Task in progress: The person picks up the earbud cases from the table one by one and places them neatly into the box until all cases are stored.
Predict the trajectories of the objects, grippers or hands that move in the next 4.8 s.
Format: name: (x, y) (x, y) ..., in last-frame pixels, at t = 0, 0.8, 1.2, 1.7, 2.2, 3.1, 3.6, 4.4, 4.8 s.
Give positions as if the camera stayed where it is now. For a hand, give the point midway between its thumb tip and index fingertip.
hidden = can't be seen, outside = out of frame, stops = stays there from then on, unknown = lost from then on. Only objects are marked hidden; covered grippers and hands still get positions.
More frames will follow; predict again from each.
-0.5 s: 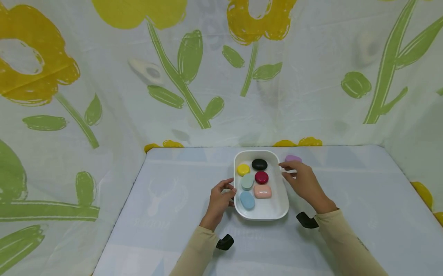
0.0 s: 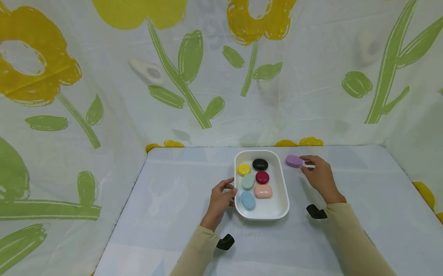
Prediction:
purple earbud case: (294, 161) (293, 160) (292, 161) (293, 164) (294, 168) (296, 177) (280, 176) (267, 198) (267, 202)
right hand: (301, 163) (293, 163) (292, 163) (293, 165) (293, 169) (294, 177) (280, 178) (265, 203) (265, 205)

